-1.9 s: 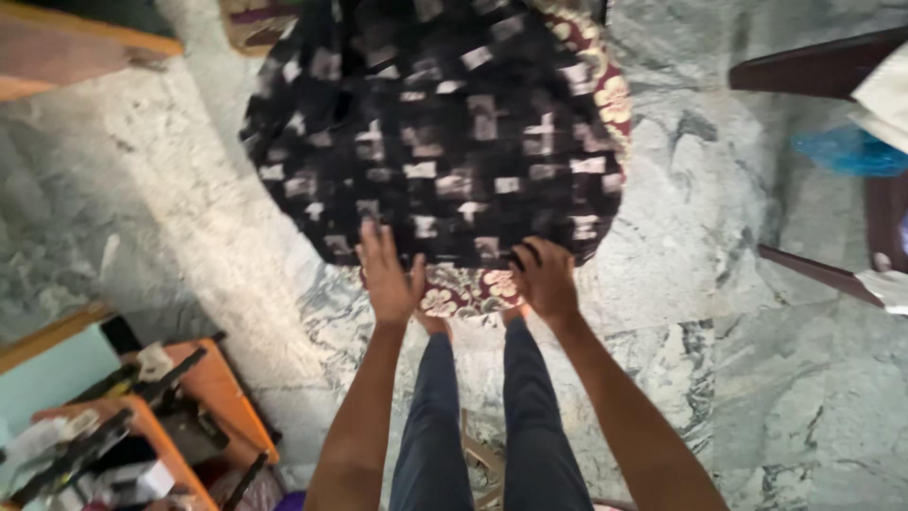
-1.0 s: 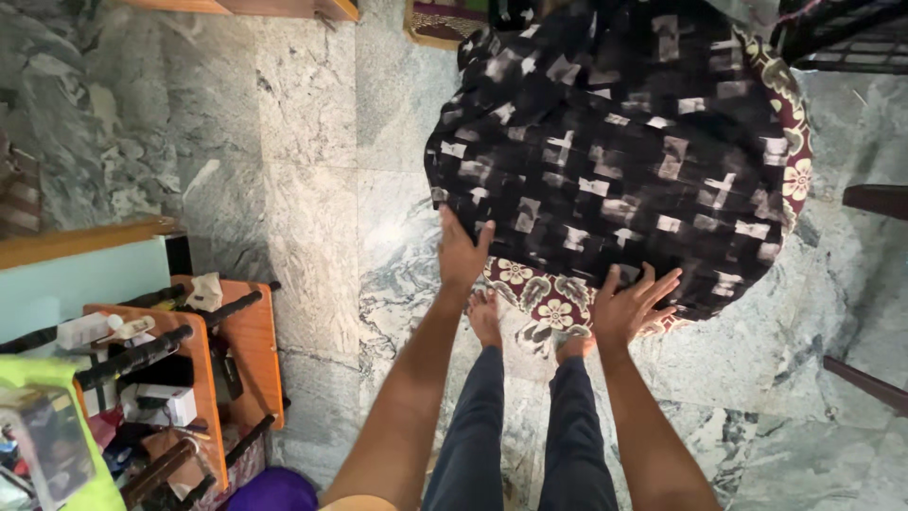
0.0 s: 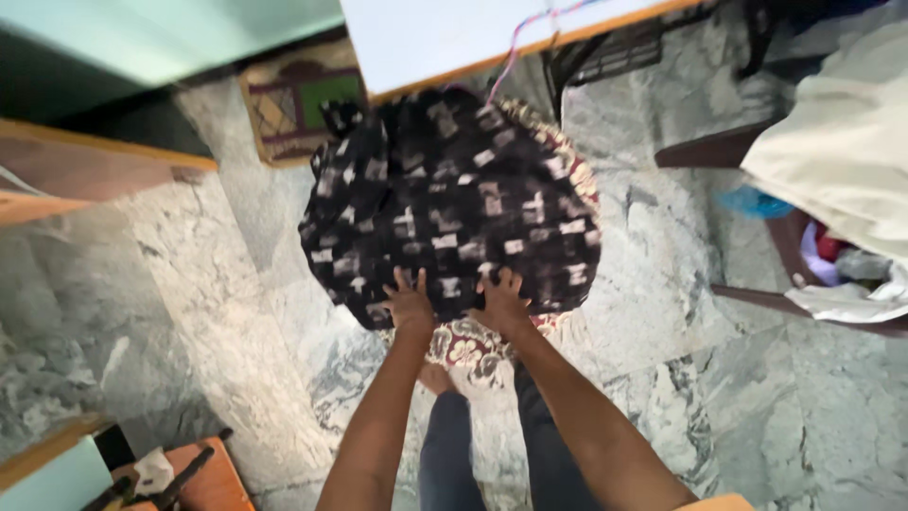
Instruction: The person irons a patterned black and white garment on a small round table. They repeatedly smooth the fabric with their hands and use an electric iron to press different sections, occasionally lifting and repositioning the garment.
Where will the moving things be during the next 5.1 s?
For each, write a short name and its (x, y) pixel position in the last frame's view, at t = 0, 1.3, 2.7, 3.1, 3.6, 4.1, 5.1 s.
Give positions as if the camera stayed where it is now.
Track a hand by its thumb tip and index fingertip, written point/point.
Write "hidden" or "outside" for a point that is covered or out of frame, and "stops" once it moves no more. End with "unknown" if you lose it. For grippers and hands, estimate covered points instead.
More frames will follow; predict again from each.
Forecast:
white and silver electric iron: hidden (581, 156) (642, 488) (602, 378) (547, 300) (557, 276) (543, 284)
left hand: (420, 301)/(420, 265) (354, 390)/(341, 367) outside (439, 444)/(417, 442) (472, 369)/(452, 302) (475, 322)/(466, 254) (487, 302)/(477, 235)
right hand: (474, 312)/(483, 286) (591, 205)/(616, 181) (719, 486)/(695, 476) (613, 363)/(631, 354) (546, 288)/(558, 280) (552, 263)/(570, 260) (532, 277)/(552, 257)

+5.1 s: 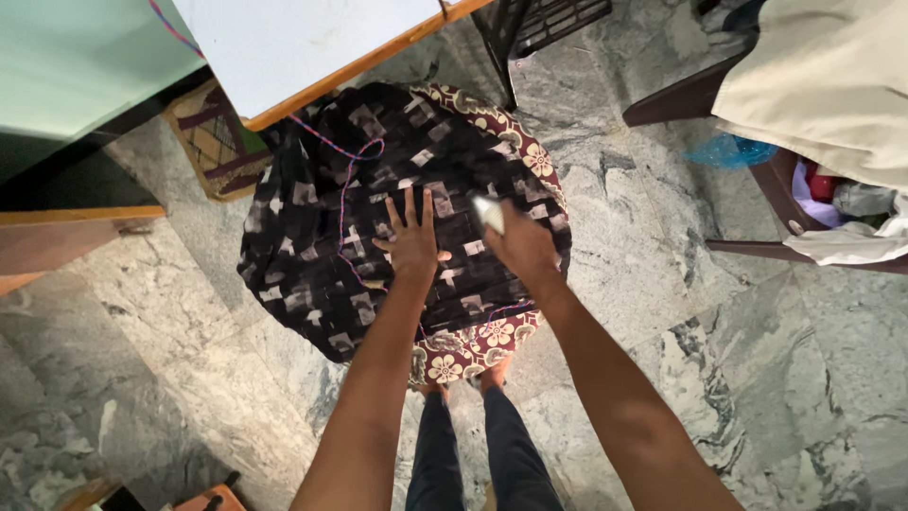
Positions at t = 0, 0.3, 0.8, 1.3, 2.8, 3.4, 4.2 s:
white and silver electric iron: (504, 230) (523, 212) (499, 219) (496, 240) (532, 171) (551, 200) (517, 203)
left hand: (450, 259)/(427, 190) (450, 262)/(431, 189) (433, 263)/(416, 186) (429, 256)/(410, 190) (428, 242)/(461, 185) (430, 250)/(460, 188) (457, 258)/(431, 186)
right hand: (489, 225)/(509, 199) (508, 198)/(533, 194) (483, 221)/(499, 206) (479, 264)/(484, 235) (531, 148)/(558, 147) (558, 174)/(591, 172) (504, 196)/(529, 180)

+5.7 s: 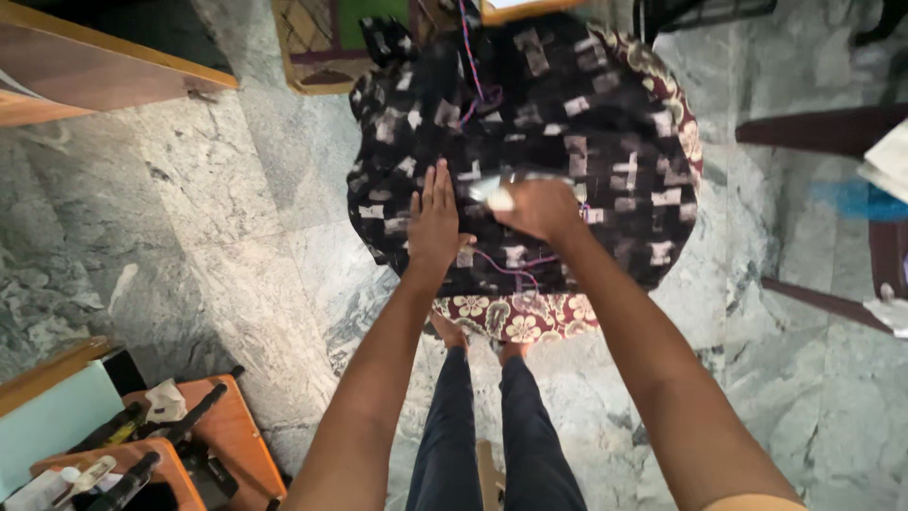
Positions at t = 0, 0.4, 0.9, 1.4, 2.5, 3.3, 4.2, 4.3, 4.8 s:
white and silver electric iron: (516, 196) (503, 184) (500, 173) (555, 232) (614, 255) (596, 265) (509, 242) (507, 242) (500, 218)
left hand: (472, 242)/(442, 171) (476, 255)/(428, 184) (469, 255)/(429, 185) (470, 260)/(428, 185) (473, 262)/(460, 216) (475, 274)/(462, 228) (442, 266)/(414, 248) (438, 257)/(412, 241) (455, 253)/(404, 216)
right hand: (492, 208)/(509, 183) (478, 191)/(495, 164) (477, 175)/(498, 155) (535, 262)/(534, 233) (597, 284)/(599, 254) (581, 291)/(586, 264) (486, 259)/(501, 237) (485, 261)/(499, 236) (477, 226)/(500, 212)

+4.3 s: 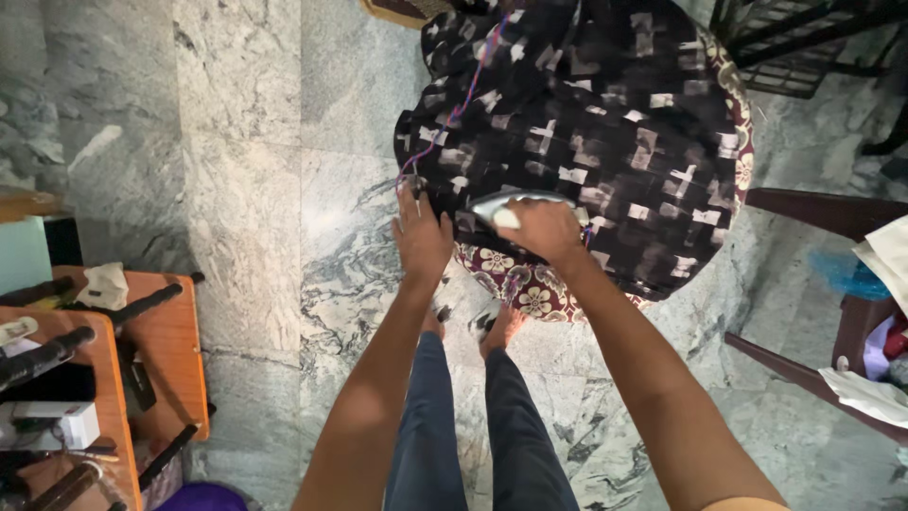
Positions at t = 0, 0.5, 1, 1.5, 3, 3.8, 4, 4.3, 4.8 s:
white and silver electric iron: (521, 213) (522, 186) (525, 176) (545, 139) (567, 135) (533, 147) (526, 162) (478, 145) (459, 152)
black and white patterned garment: (573, 145) (573, 145) (573, 145) (573, 145) (573, 145) (573, 145) (573, 145) (562, 132) (532, 132)
left hand: (445, 214)/(420, 192) (462, 214)/(422, 162) (433, 203)/(451, 147) (446, 184)/(450, 145) (495, 114)/(510, 80) (462, 185)/(447, 127) (451, 182)/(430, 152) (420, 160)/(428, 169) (391, 172)/(399, 174)
right hand: (496, 227)/(513, 206) (498, 188)/(521, 181) (503, 176)/(529, 165) (526, 134)/(552, 133) (551, 122)/(576, 122) (510, 145)/(533, 134) (501, 168)/(520, 150) (453, 152)/(476, 133) (444, 149)/(474, 142)

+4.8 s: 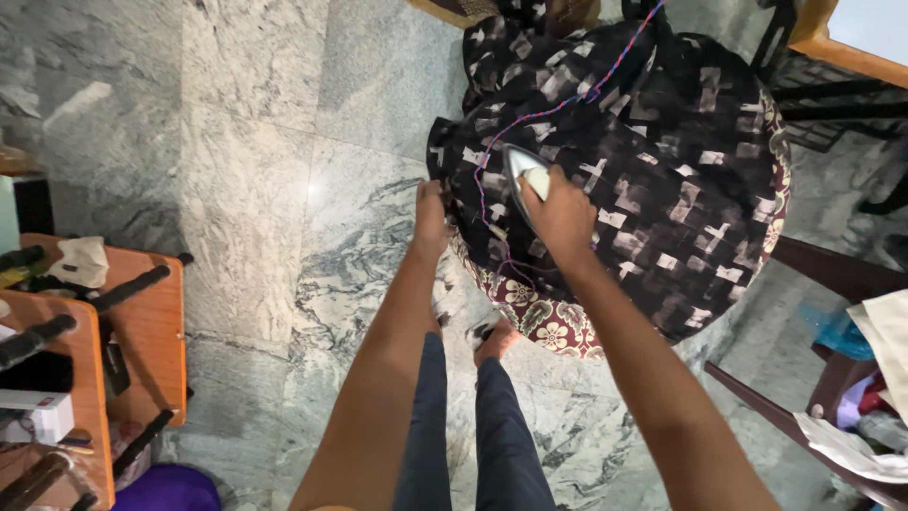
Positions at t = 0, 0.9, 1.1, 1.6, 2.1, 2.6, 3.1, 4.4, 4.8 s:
white and silver electric iron: (533, 186) (537, 232) (548, 241) (543, 255) (516, 252) (535, 258) (558, 243) (620, 185) (636, 183)
left hand: (437, 184)/(442, 185) (435, 228)/(456, 227) (464, 241)/(449, 227) (452, 245)/(435, 233) (452, 250)/(435, 219) (442, 241)/(429, 221) (464, 228)/(466, 211) (538, 195)/(533, 152) (522, 190)/(536, 154)
right hand: (521, 181)/(549, 177) (523, 229)/(548, 220) (533, 244)/(552, 225) (523, 275)/(530, 245) (495, 271)/(504, 241) (515, 278)/(525, 250) (538, 248)/(561, 226) (602, 182)/(624, 178) (619, 181)/(638, 174)

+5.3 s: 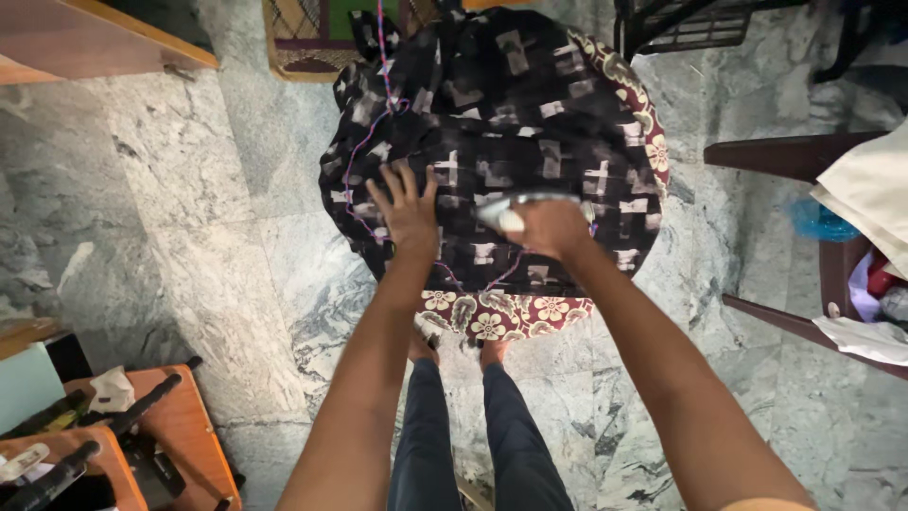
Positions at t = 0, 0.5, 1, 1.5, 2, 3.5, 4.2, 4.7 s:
white and silver electric iron: (531, 216) (557, 168) (569, 252) (597, 174) (611, 187) (613, 252) (495, 265) (439, 269)
left hand: (421, 209)/(429, 165) (468, 227)/(460, 162) (439, 210)/(467, 151) (507, 222)/(503, 168) (513, 228)/(501, 165) (481, 288)/(483, 237) (415, 331)/(383, 270) (380, 319)/(350, 273)
right hand: (504, 238)/(513, 211) (529, 171)/(557, 160) (544, 273)/(555, 246) (580, 166)/(607, 162) (609, 175)/(632, 171) (600, 278)/(598, 254) (477, 286)/(480, 258) (418, 288)/(428, 262)

